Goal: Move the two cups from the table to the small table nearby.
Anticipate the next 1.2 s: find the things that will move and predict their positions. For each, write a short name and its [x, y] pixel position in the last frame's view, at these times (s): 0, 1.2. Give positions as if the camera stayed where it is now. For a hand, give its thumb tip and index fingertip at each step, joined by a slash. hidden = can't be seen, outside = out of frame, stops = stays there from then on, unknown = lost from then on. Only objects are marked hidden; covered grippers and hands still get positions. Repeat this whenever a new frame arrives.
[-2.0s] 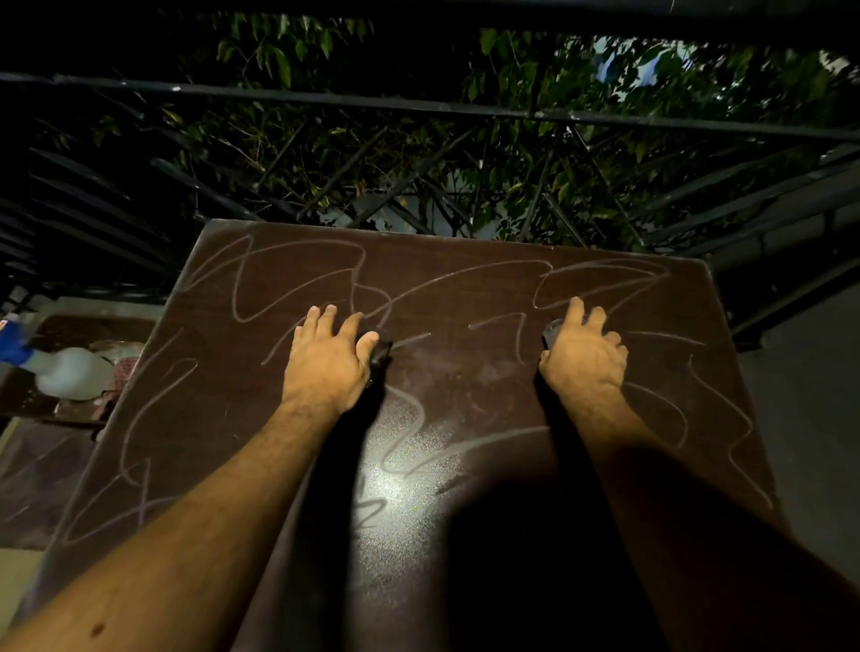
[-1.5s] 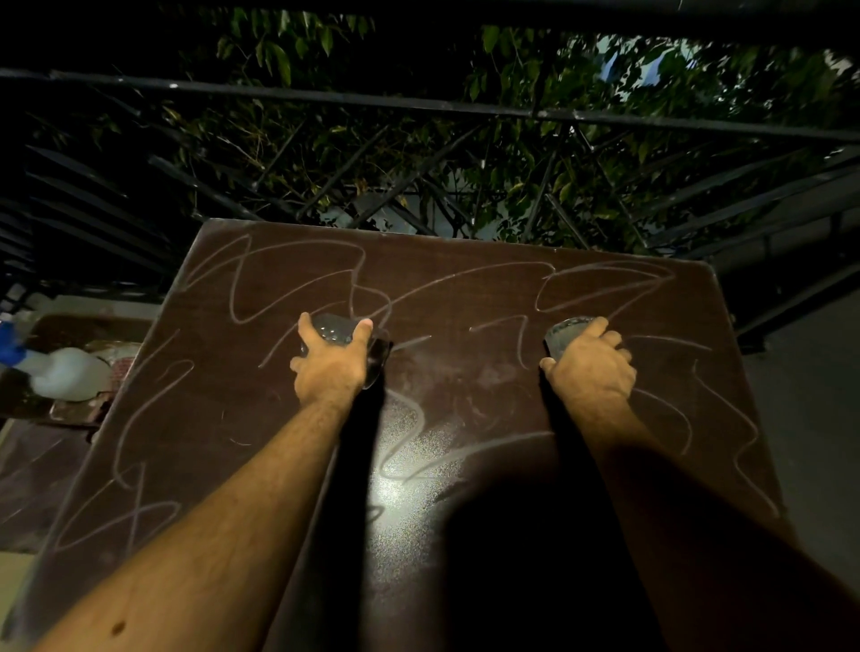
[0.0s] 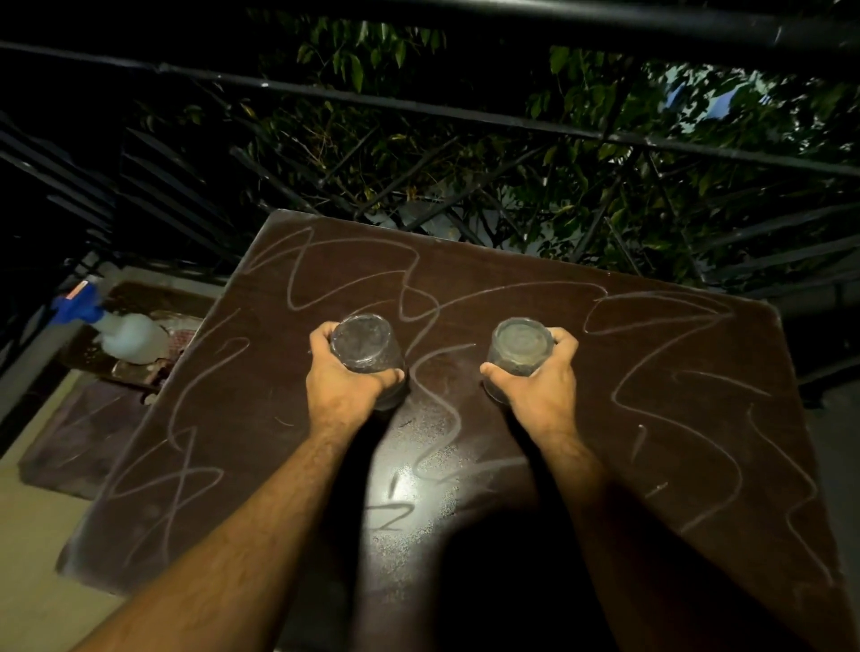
clear glass cup: [367, 354] [148, 320]
clear glass cup: [517, 354] [302, 312]
left hand: [403, 372]/[345, 330] [183, 350]/[135, 295]
right hand: [481, 368]/[541, 333] [265, 323]/[321, 285]

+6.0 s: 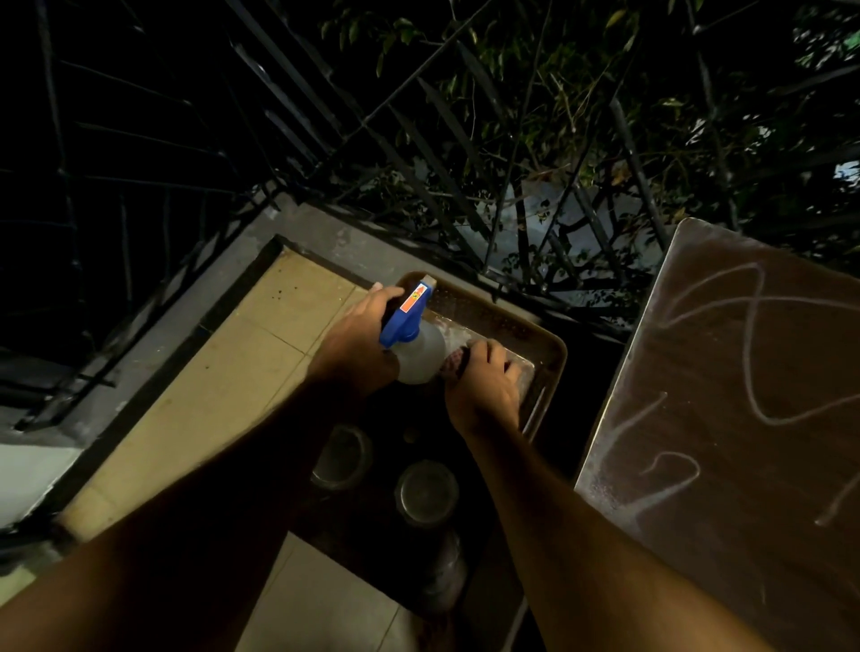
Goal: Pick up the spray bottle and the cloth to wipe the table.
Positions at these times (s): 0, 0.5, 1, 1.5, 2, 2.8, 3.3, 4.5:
spray bottle with blue nozzle: [413, 339] [417, 339] [418, 341] [449, 318] [697, 381] outside outside outside
red checkered cloth: [461, 362] [466, 356] [472, 350] [543, 311] outside outside outside outside
left hand: [393, 357]/[397, 290] [434, 325]/[422, 322] [437, 309]/[435, 296] [476, 272]/[491, 254] [774, 284]/outside outside outside outside

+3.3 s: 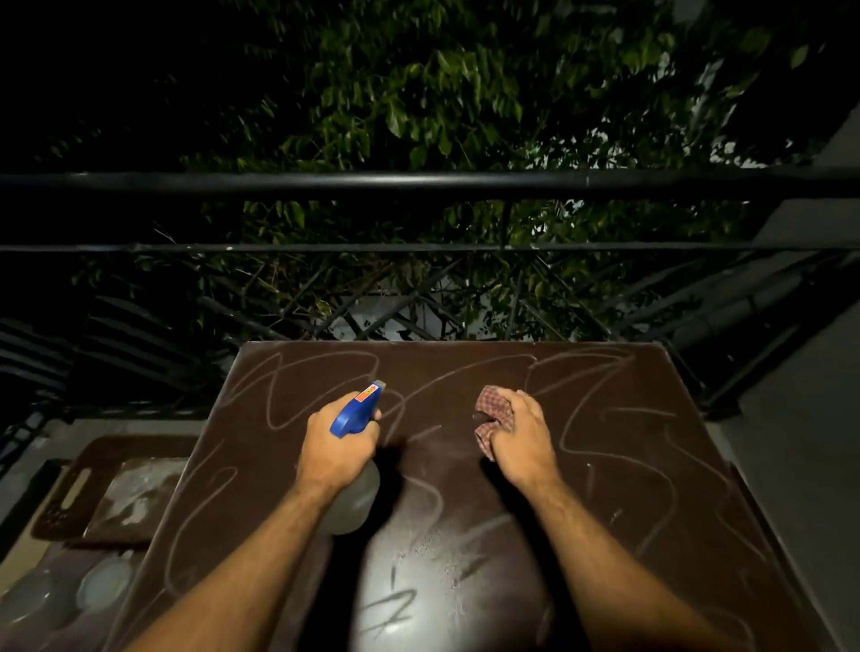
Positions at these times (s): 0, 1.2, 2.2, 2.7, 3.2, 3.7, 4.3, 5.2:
spray bottle with blue nozzle: [351, 464] [509, 438] [520, 400] [519, 400] [514, 404] [446, 420] [352, 427] [304, 432]
red checkered cloth: [492, 414] [650, 431] [618, 350] [596, 352] [541, 374] [559, 371] [510, 355] [371, 385]
left hand: [372, 428]/[380, 426] [529, 407]/[532, 410] [534, 371]/[529, 376] [534, 370]/[533, 372] [533, 380]/[525, 385] [482, 388]/[465, 394] [388, 391]/[378, 399] [340, 389]/[329, 400]
right hand: [495, 432]/[501, 392] [637, 444]/[656, 413] [611, 359]/[614, 342] [590, 366]/[587, 343] [544, 403]/[534, 387] [554, 382]/[561, 361] [505, 366]/[515, 350] [371, 405]/[364, 384]

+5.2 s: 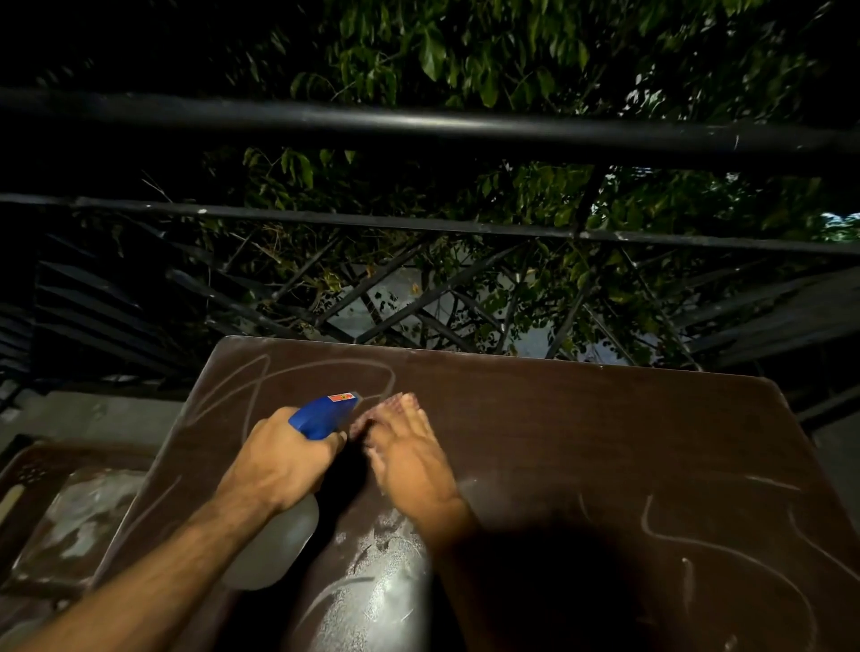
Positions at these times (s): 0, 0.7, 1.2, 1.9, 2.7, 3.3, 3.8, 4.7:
spray bottle with blue nozzle: [282, 500] [288, 489] [262, 487] [212, 494] [149, 536] [69, 550] [46, 548] [42, 536]
red checkered cloth: [383, 413] [448, 366] [511, 360] [419, 357] [418, 357] [226, 370] [182, 448] [214, 358]
left hand: [339, 431]/[322, 448] [345, 422]/[327, 432] [313, 417]/[297, 425] [268, 415]/[255, 427] [214, 444]/[209, 446] [133, 449]/[124, 456] [108, 454]/[97, 470] [111, 446]/[96, 461]
right hand: [381, 442]/[374, 409] [442, 380]/[443, 347] [491, 371]/[500, 349] [413, 369]/[429, 340] [413, 370]/[421, 339] [234, 376]/[222, 347] [197, 460]/[171, 437] [222, 367]/[207, 339]

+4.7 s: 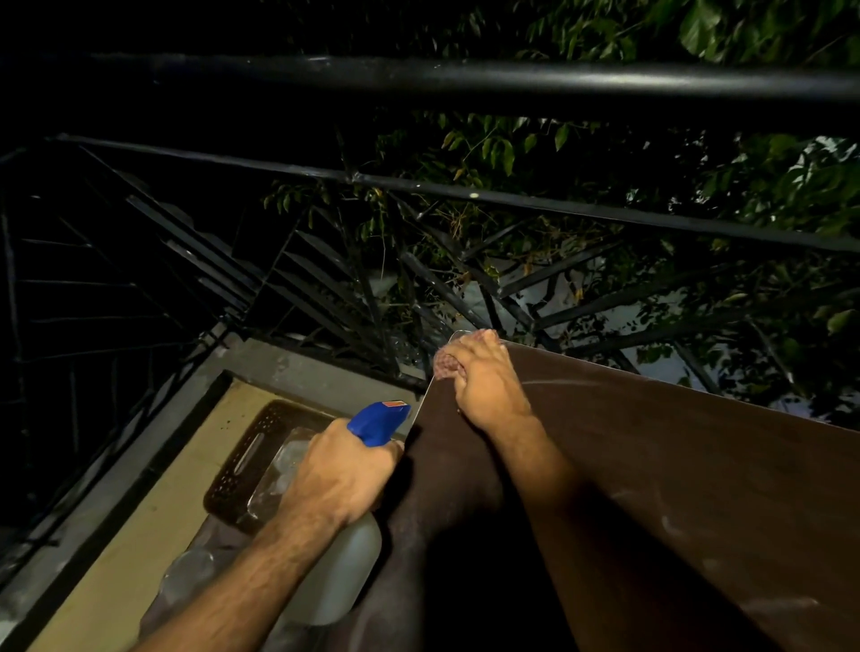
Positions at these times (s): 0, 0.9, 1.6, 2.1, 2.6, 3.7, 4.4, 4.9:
spray bottle with blue nozzle: [341, 524] [358, 487] [375, 483] [399, 505] [423, 522] outside outside outside
red checkered cloth: [456, 355] [449, 357] [476, 394] [586, 380] [583, 381] [663, 486] [540, 536] [470, 511]
left hand: [397, 442]/[382, 453] [400, 423]/[394, 443] [414, 413]/[405, 432] [450, 435]/[434, 446] [476, 458]/[463, 465] [508, 619]/[491, 631] outside outside
right hand: [463, 366]/[450, 333] [456, 379]/[438, 344] [485, 419]/[467, 379] [579, 422]/[554, 389] [587, 405]/[575, 370] [659, 534]/[626, 481] [559, 574]/[533, 517] [485, 539]/[458, 503]

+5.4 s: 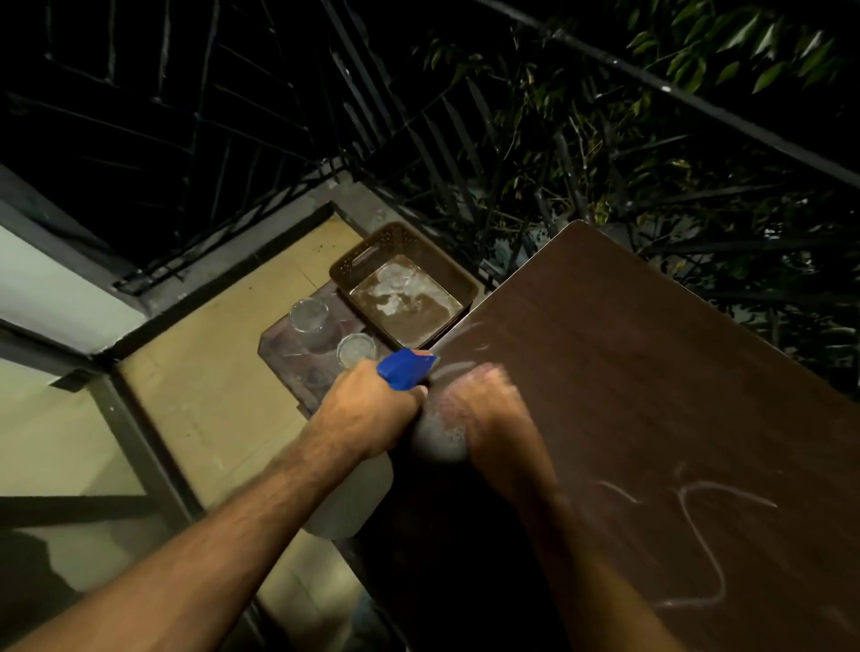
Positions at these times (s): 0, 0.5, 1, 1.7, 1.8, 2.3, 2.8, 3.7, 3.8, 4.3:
spray bottle with blue nozzle: [363, 454] [336, 458] [314, 441] [296, 447] [287, 451] [234, 516] [231, 545] [237, 575] [243, 574] [269, 599]
red checkered cloth: [462, 395] [534, 347] [490, 301] [466, 335] [438, 355] [393, 414] [313, 480] [370, 493] [456, 422] [359, 565]
left hand: [421, 386]/[399, 394] [391, 387]/[380, 396] [374, 374]/[352, 387] [358, 383]/[338, 394] [349, 384]/[325, 405] [300, 431]/[284, 465] [295, 458]/[281, 483] [308, 482]/[292, 506] [316, 483]/[301, 500] [340, 506]/[329, 520]
right hand: [472, 406]/[456, 388] [519, 378]/[516, 340] [494, 311]/[495, 277] [469, 359]/[468, 322] [440, 378]/[437, 339] [400, 432]/[392, 392] [323, 509]/[310, 483] [402, 512]/[381, 469] [469, 454]/[454, 412] [381, 614]/[352, 568]

